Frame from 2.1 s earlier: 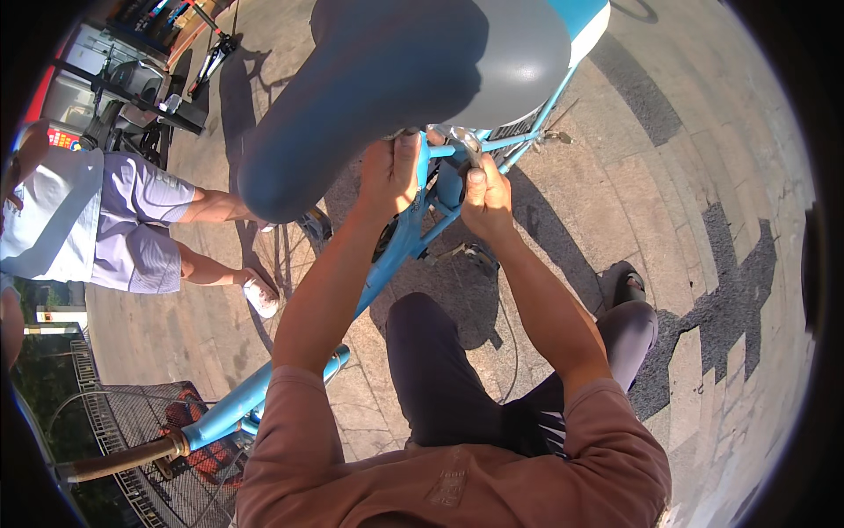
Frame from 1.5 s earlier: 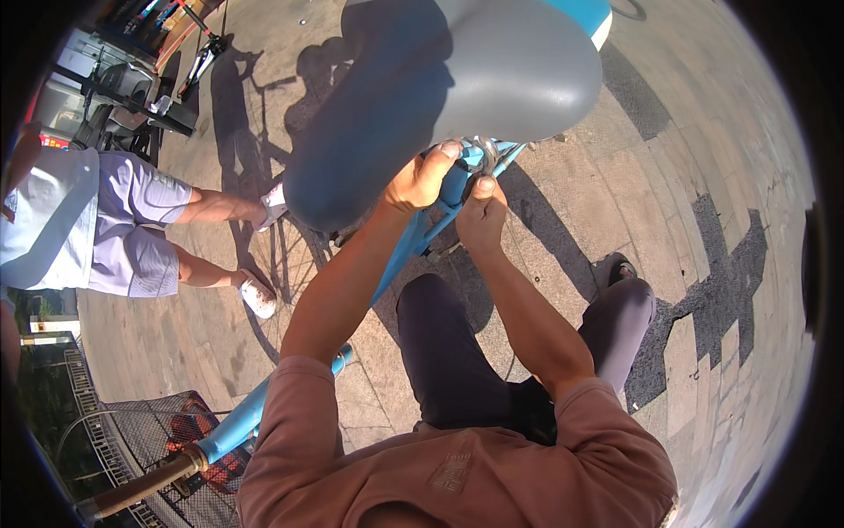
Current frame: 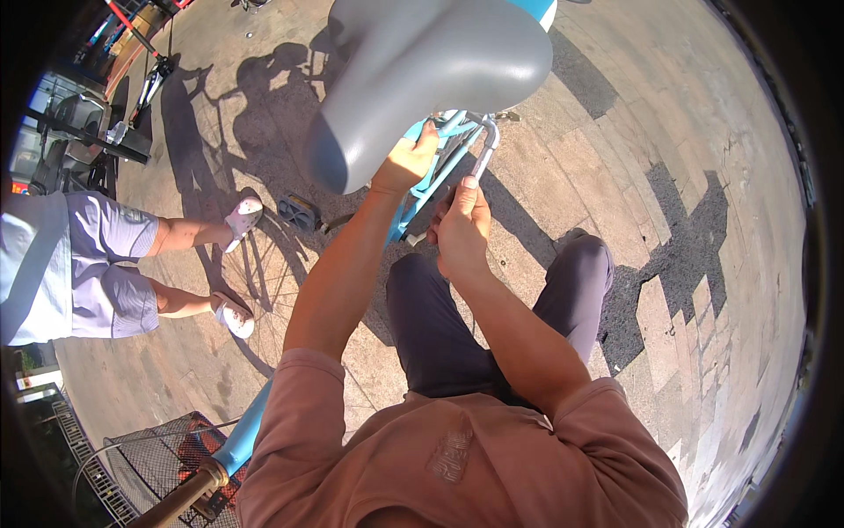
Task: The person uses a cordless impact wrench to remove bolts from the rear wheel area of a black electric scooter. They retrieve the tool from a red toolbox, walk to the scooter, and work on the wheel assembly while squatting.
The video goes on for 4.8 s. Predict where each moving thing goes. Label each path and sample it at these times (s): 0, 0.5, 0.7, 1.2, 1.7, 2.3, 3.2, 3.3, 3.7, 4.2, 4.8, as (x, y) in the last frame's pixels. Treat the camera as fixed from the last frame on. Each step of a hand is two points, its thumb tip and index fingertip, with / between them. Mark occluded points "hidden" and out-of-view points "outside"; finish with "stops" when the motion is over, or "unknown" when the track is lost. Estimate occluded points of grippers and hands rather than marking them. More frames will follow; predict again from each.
silver L-shaped socket wrench: (483, 158) (463, 133) (462, 127) (452, 150) (449, 156) (454, 138) (463, 148) (483, 154) (573, 205) (746, 165) (704, 57)
left hand: (429, 124)/(426, 119) (422, 130)/(421, 124) (421, 138)/(421, 132) (420, 140)/(418, 134) (426, 139)/(422, 127) (437, 112)/(423, 96) (440, 106)/(433, 98) (429, 113)/(423, 108) (370, 174)/(337, 169) (588, 265)/(580, 287) (569, 21)/(564, 36)
right hand: (468, 178)/(450, 202) (458, 142)/(467, 142) (457, 132)/(466, 126) (437, 165)/(441, 161) (434, 163)/(427, 158) (443, 148)/(423, 166) (445, 161)/(431, 175) (463, 171)/(449, 187) (563, 216)/(564, 227) (745, 165)/(742, 181) (706, 60)/(709, 67)

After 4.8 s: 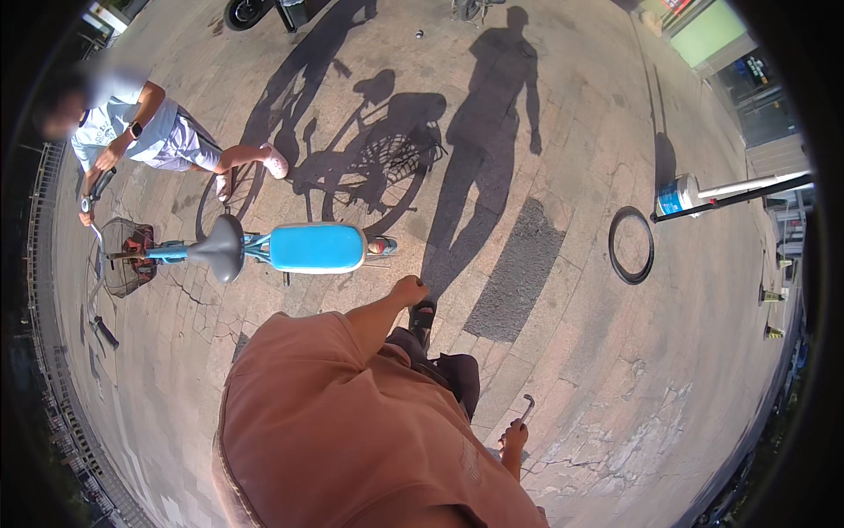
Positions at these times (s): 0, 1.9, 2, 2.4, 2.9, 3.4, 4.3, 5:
silver L-shaped socket wrench: (522, 418) (510, 131) (513, 133) (512, 126) (518, 138) (562, 166) (577, 159) (549, 83)
black T-handle socket wrench: hidden (426, 145) (426, 145) (429, 157) (455, 90) (490, 31) (610, 46) (607, 50)
left hand: (428, 290)/(419, 290) (501, 146)/(505, 140) (504, 146)/(507, 141) (510, 126)/(512, 120) (508, 146)/(509, 141) (544, 162)/(550, 161) (571, 151)/(578, 153) (548, 78)/(549, 82)
right hand: (518, 420)/(512, 424) (461, 97)/(462, 95) (462, 105)/(462, 104) (450, 151)/(448, 147) (451, 97)/(455, 96) (496, 41)/(495, 41) (606, 60)/(608, 65) (606, 57)/(606, 63)

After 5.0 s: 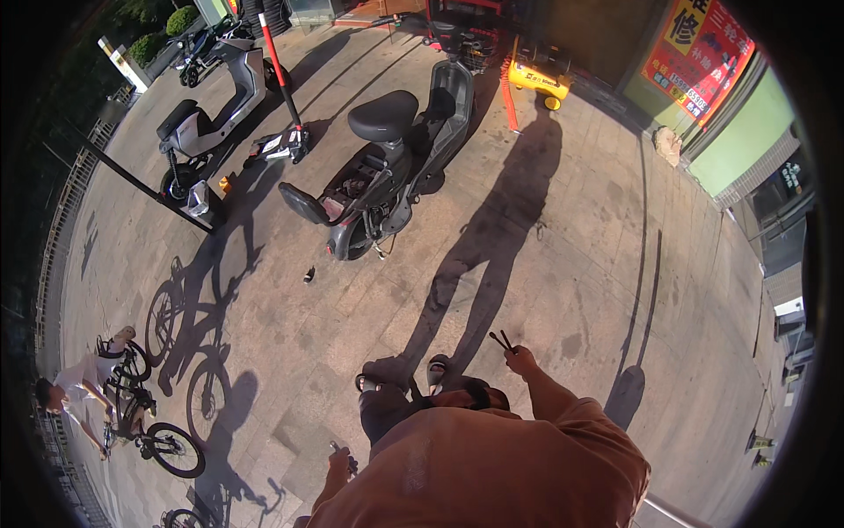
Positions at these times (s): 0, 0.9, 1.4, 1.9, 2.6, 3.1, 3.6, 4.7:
silver L-shaped socket wrench: (342, 457) (373, 234) (265, 343) (210, 363) (254, 160) (335, 84) (399, 41) (429, 15)
black T-handle socket wrench: (508, 345) (467, 433) (469, 365) (383, 322) hidden hidden (339, 110) outside
left hand: (347, 445)/(348, 449) (394, 218)/(390, 223) (273, 318)/(272, 321) (206, 333)/(205, 336) (260, 139)/(259, 142) (342, 70)/(339, 70) (404, 31)/(401, 32) outside/(440, 0)
right hand: (506, 352)/(508, 357) (461, 425)/(454, 430) (468, 368)/(469, 379) (381, 334)/(387, 340) (327, 271)/(330, 278) (294, 179)/(294, 185) (335, 107)/(335, 113) outside/(496, 0)

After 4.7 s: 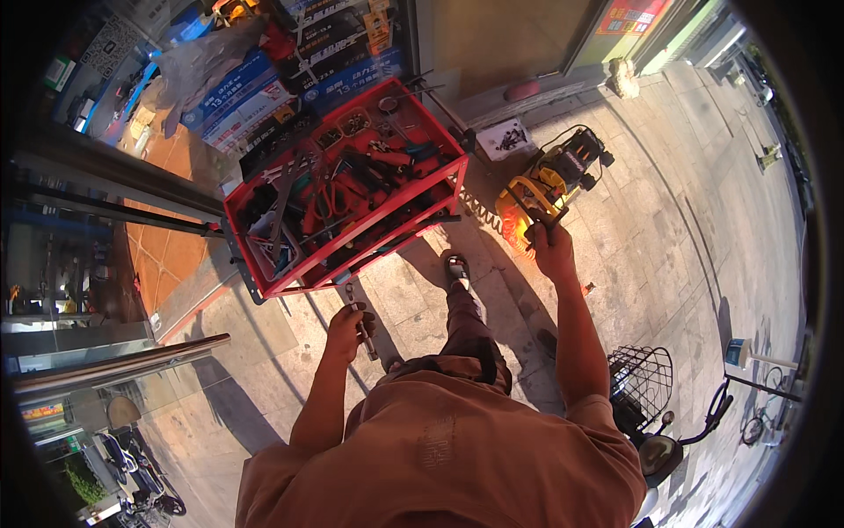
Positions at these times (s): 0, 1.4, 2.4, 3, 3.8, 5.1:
silver L-shaped socket wrench: (361, 327) (408, 235) (434, 195) (434, 195) hidden hidden
black T-handle socket wrench: (545, 227) (412, 91) (417, 84) (417, 84) hidden hidden
left hand: (358, 315)/(363, 308) (386, 201)/(385, 201) (399, 345)/(401, 346) (330, 314)/(333, 317) (381, 311)/(380, 312) (530, 442)/(527, 435)
right hand: (539, 226)/(533, 213) (413, 112)/(409, 107) (448, 171)/(444, 169) (480, 147)/(481, 142) (446, 459)/(449, 457) outside

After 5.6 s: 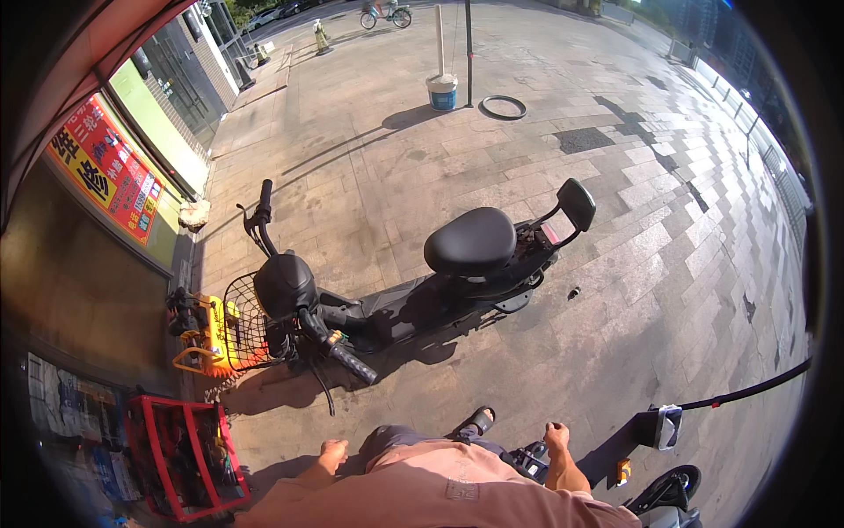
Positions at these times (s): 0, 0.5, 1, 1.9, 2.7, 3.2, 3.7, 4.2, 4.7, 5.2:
left hand: (346, 443)/(344, 443) (403, 457)/(400, 457) (430, 425)/(428, 426) (482, 401)/(472, 407) (501, 355)/(498, 357) (501, 387)/(500, 393) (509, 365)/(512, 370) (510, 365)/(514, 370) (508, 372)/(514, 379) (498, 382)/(498, 389)
right hand: (548, 424)/(549, 425) (574, 365)/(574, 365) (603, 367)/(603, 370) (613, 304)/(612, 306) (618, 315)/(616, 318) (618, 310)/(616, 312) (613, 304)/(611, 307) (616, 316)/(615, 318) stops

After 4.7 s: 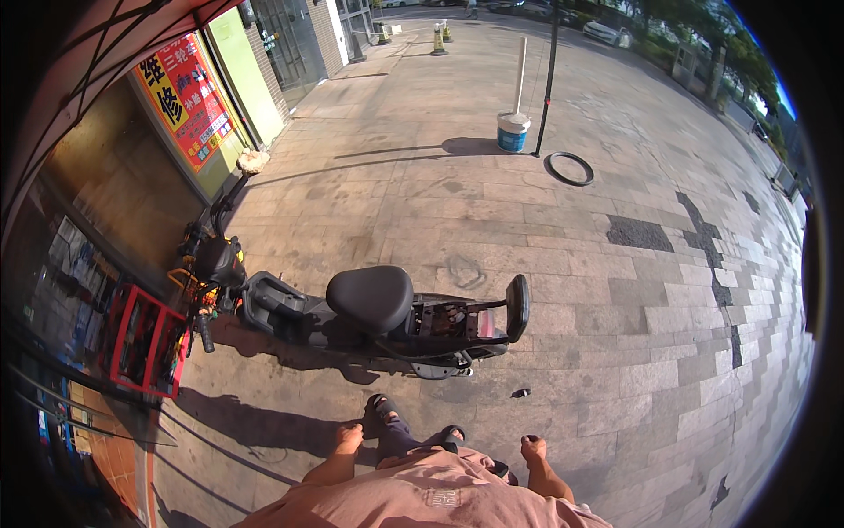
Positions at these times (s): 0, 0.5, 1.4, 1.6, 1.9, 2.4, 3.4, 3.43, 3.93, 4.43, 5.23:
left hand: (359, 424)/(357, 433) (352, 427)/(352, 433) (370, 488)/(372, 488) (367, 487)/(370, 486) (361, 466)/(364, 466) (349, 426)/(349, 427) (367, 442)/(362, 443) (373, 446)/(367, 446) (430, 411)/(424, 407) (379, 396)/(382, 384) (484, 466)/(491, 465)
right hand: (524, 439)/(524, 439) (523, 441)/(523, 442) (535, 423)/(536, 423) (533, 418)/(532, 419) (529, 430)/(528, 432) (484, 424)/(487, 419) (555, 454)/(560, 450) (564, 453)/(569, 449) (524, 417)/(519, 426) (473, 405)/(470, 420) (584, 356)/(585, 357)

